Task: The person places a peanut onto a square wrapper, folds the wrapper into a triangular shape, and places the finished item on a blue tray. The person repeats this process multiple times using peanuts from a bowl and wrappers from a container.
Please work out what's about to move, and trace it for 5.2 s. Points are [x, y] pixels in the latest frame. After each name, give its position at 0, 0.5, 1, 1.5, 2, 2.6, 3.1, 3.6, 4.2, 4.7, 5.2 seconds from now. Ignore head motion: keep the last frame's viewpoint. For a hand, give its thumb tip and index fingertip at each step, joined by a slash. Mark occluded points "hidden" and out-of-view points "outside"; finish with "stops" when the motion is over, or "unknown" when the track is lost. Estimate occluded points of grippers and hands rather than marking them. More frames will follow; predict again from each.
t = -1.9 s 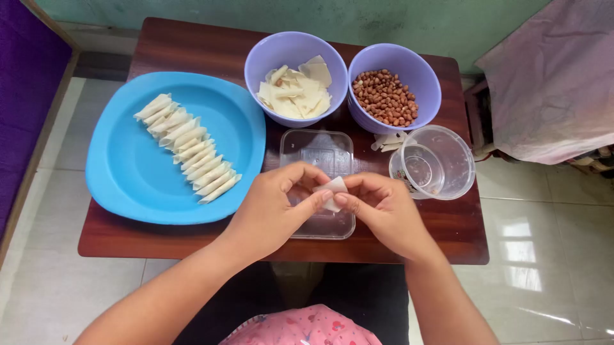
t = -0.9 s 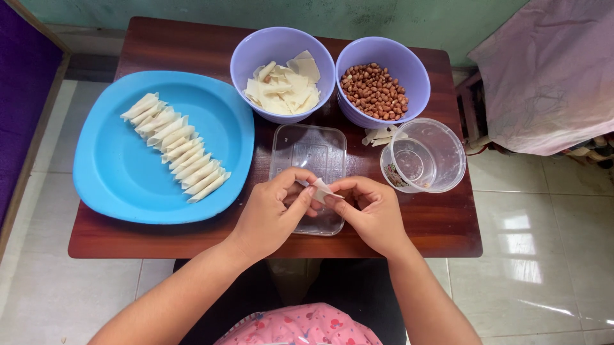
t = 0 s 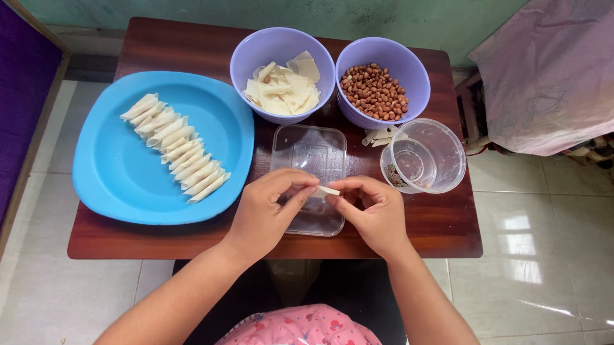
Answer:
square white pastry wrapper: [325, 192] [313, 191] [312, 200] [308, 197] [323, 200] [323, 200] [312, 194] [313, 185] [314, 192] stops
left hand: [315, 188]/[320, 183] [295, 186]/[308, 181] [304, 206]/[303, 176] [307, 219]/[304, 194] [322, 213]/[328, 182] [312, 198]/[318, 194] [300, 200]/[309, 193] [309, 202]/[307, 190] [346, 145]/[338, 140] [347, 93]/[350, 97] [350, 93]/[353, 94]
right hand: [329, 199]/[332, 184] [319, 200]/[316, 198] [325, 206]/[318, 193] [316, 218]/[314, 196] [330, 202]/[331, 193] [328, 194]/[327, 182] [319, 196]/[316, 185] [321, 197]/[321, 195] [416, 116]/[413, 105] [377, 108]/[376, 104] [370, 110]/[374, 100]

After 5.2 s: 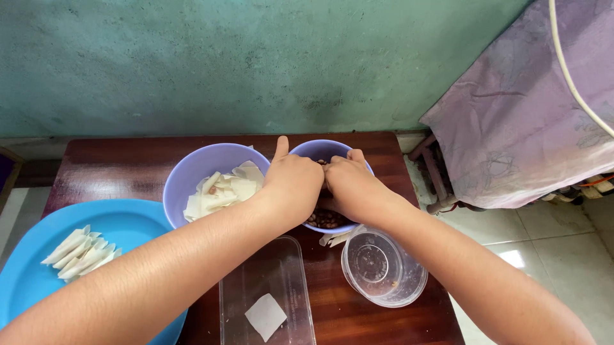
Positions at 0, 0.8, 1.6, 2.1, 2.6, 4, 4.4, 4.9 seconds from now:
reddish-brown peanut: hidden [322, 190] outside [260, 335] [256, 335] hidden [259, 332] [261, 333]
left hand: [300, 191]/[304, 191] [311, 188]/[301, 195] outside/[270, 342] [262, 336]/[264, 306] [261, 338]/[262, 316] [251, 331]/[256, 325] [254, 331]/[257, 324] [259, 333]/[263, 325]
right hand: [323, 204]/[326, 194] [315, 199]/[325, 191] outside [265, 338]/[261, 336] [263, 340]/[258, 339] outside/[256, 331] [265, 337]/[259, 330] [265, 339]/[263, 339]

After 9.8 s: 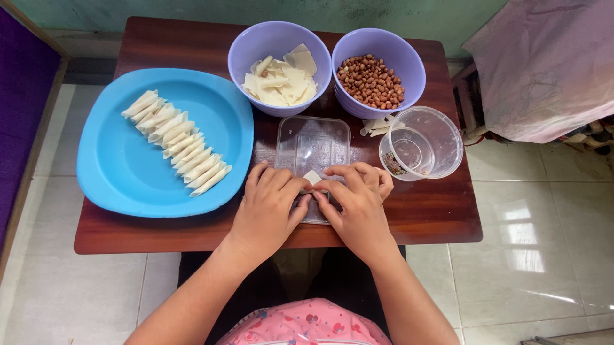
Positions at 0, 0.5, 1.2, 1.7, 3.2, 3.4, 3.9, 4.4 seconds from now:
right hand: [318, 192]/[316, 187] [316, 194]/[318, 188] [315, 191]/[316, 188] [315, 193]/[315, 188] [333, 193]/[333, 178] [409, 162]/[403, 157] [398, 161]/[403, 170] [389, 175]/[368, 164]

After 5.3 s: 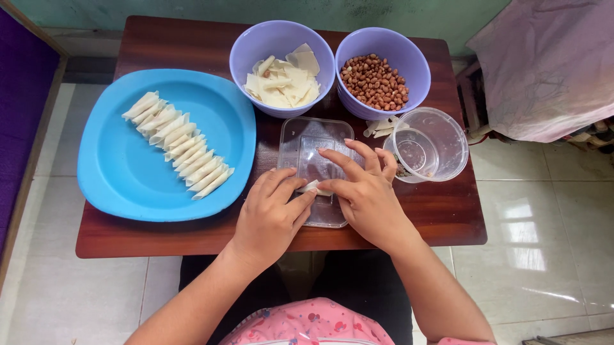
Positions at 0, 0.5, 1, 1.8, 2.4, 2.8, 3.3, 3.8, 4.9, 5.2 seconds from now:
right hand: [338, 188]/[324, 190] [335, 189]/[316, 186] [318, 196]/[319, 190] [315, 196]/[319, 191] [318, 191]/[316, 187] [318, 188]/[316, 185] [318, 189]/[315, 185] [319, 191]/[317, 187] [317, 202]/[313, 183] [318, 198]/[317, 194]

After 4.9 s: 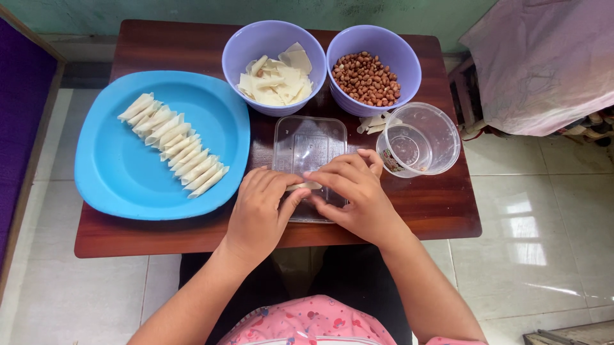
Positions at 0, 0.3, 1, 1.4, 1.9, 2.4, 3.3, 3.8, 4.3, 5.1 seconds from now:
square white pastry wrapper: [305, 186] [302, 189] hidden hidden [130, 125] [143, 114] [132, 108] stops
left hand: [307, 191]/[301, 183] [310, 193]/[303, 185] [305, 190]/[309, 183] [260, 192]/[259, 185] [133, 136]/[131, 126] [140, 124]/[143, 118] [119, 122]/[117, 117] [276, 207]/[276, 204] [299, 197]/[295, 178] [300, 198]/[293, 180]
right hand: [310, 198]/[305, 179] [312, 194]/[310, 190] [314, 190]/[311, 183] [287, 185]/[269, 182] [142, 129]/[135, 121] [145, 110]/[142, 109] [156, 117]/[140, 102] [330, 192]/[327, 185] [332, 188]/[328, 178] [336, 184]/[331, 174]

